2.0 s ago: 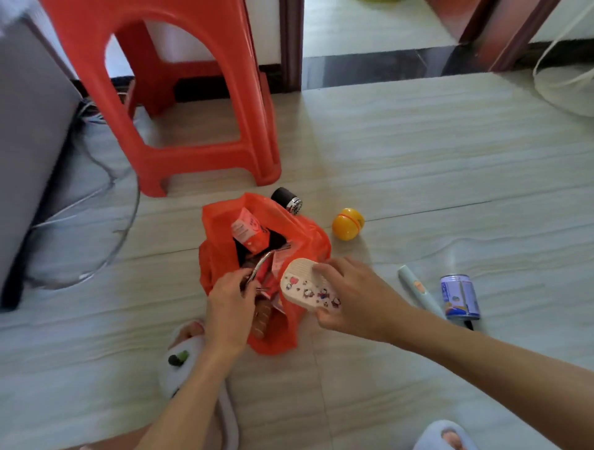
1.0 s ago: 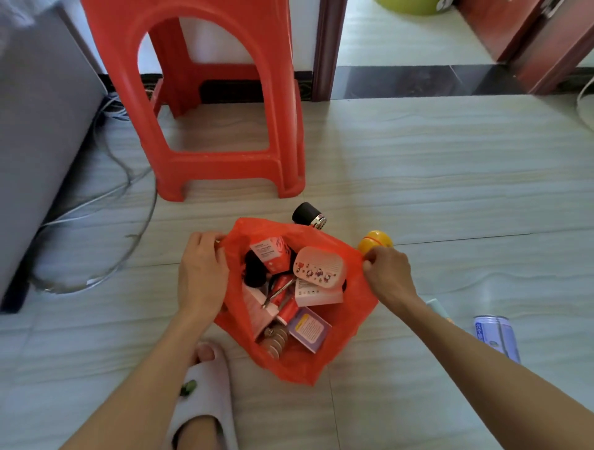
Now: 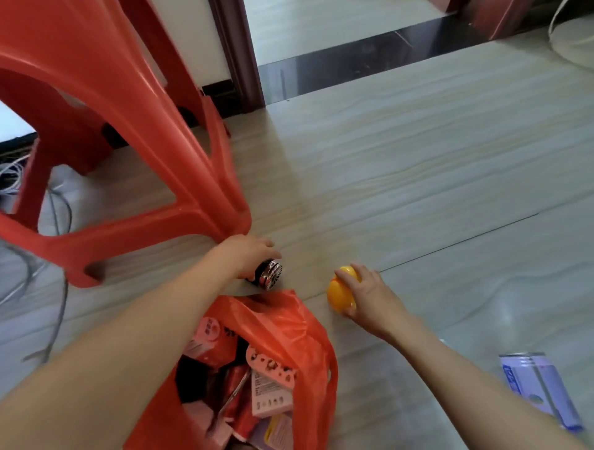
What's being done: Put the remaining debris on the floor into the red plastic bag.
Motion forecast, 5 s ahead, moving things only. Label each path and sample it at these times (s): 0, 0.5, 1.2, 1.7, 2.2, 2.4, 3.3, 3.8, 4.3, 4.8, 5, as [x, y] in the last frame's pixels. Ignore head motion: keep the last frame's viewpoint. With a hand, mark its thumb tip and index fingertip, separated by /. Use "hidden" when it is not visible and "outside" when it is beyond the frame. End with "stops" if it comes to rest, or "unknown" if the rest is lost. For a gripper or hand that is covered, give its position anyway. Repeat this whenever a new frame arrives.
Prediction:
red plastic bag: [249, 376] [249, 376] [249, 376] [249, 376] [249, 387] [244, 391] [233, 395] stops
black jar with silver cap: [265, 273] [268, 270] [237, 395] [217, 331] stops
yellow-orange plastic ball: [343, 289] [342, 289] [276, 359] [239, 387] [210, 409] [221, 396] stops
purple drink can with black pen: [540, 390] [540, 390] [540, 390] [540, 390] [540, 390] [540, 390] [540, 390] [530, 384] [523, 394] [393, 433] outside
pale green tube-shaped case: [464, 368] [464, 368] [464, 368] [464, 368] [464, 368] [464, 368] [464, 368] [471, 413] [434, 398] outside outside
left hand: [254, 270]/[281, 251] [259, 274]/[278, 247] outside/[223, 394] [131, 396]/[142, 329] [70, 396]/[78, 386] [77, 398]/[80, 385] [448, 437]/[473, 386] outside/[448, 425] [433, 428]/[424, 403] outside outside
right hand: [339, 305]/[334, 264] [328, 307]/[336, 265] [239, 431]/[270, 306] outside/[232, 372] [224, 402]/[205, 377] [220, 419]/[209, 393] [566, 402]/[583, 364] [525, 403]/[551, 386] [536, 428]/[554, 397] outside outside

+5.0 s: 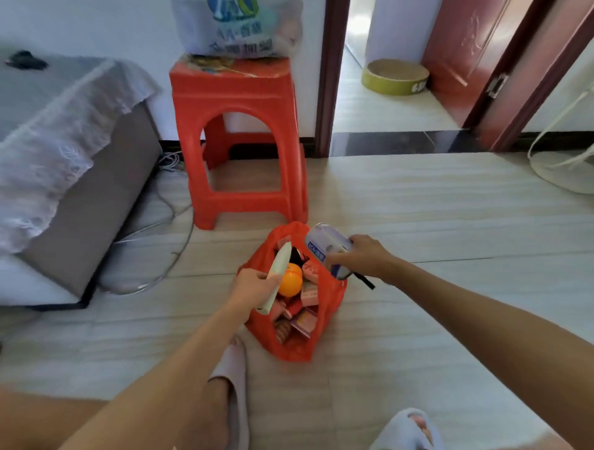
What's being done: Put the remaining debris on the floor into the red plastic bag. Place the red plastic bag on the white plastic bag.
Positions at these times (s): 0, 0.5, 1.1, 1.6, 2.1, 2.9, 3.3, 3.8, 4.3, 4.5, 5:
red plastic bag: [293, 291] [293, 291] [292, 289] [290, 281] [290, 288] [286, 204] outside outside outside outside outside
purple drink can with black pen: [329, 249] [305, 250] outside stops
pale green tube-shaped case: [275, 276] [281, 260] [271, 260] [271, 260] [271, 260] [271, 260] [271, 260] [271, 260] hidden hidden hidden
left hand: [280, 275]/[277, 286] [281, 263]/[273, 271] [264, 267]/[246, 253] [254, 257]/[253, 260] [262, 272]/[260, 281] [223, 176]/[227, 158] outside unknown
right hand: [325, 262]/[340, 260] [300, 251]/[315, 259] [320, 258]/[328, 249] [326, 257]/[324, 261] [335, 262]/[336, 272] [344, 169]/[345, 160] outside outside outside outside outside

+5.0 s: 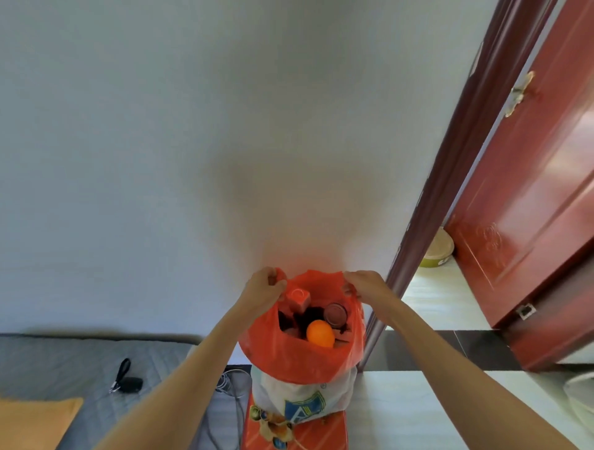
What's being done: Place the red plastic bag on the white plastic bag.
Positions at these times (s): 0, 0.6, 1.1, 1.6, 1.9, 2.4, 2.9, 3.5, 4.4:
red plastic bag: [304, 329] [299, 320] [308, 310] [307, 314] [305, 319] [307, 316] [321, 321] [314, 322] [305, 321]
left hand: [282, 282]/[284, 283] [277, 267]/[280, 261] [295, 243]/[299, 239] [300, 271]/[298, 264] [301, 285]/[296, 272] [310, 261]/[311, 259] [324, 256]/[327, 252] [305, 275]/[304, 267] [316, 355]/[303, 340]
right hand: [344, 274]/[342, 283] [336, 256]/[329, 260] [348, 250]/[341, 252] [351, 263]/[344, 264] [345, 275]/[343, 266] [347, 269]/[343, 269] [348, 253]/[341, 252] [333, 249]/[330, 266] [338, 297]/[336, 285]

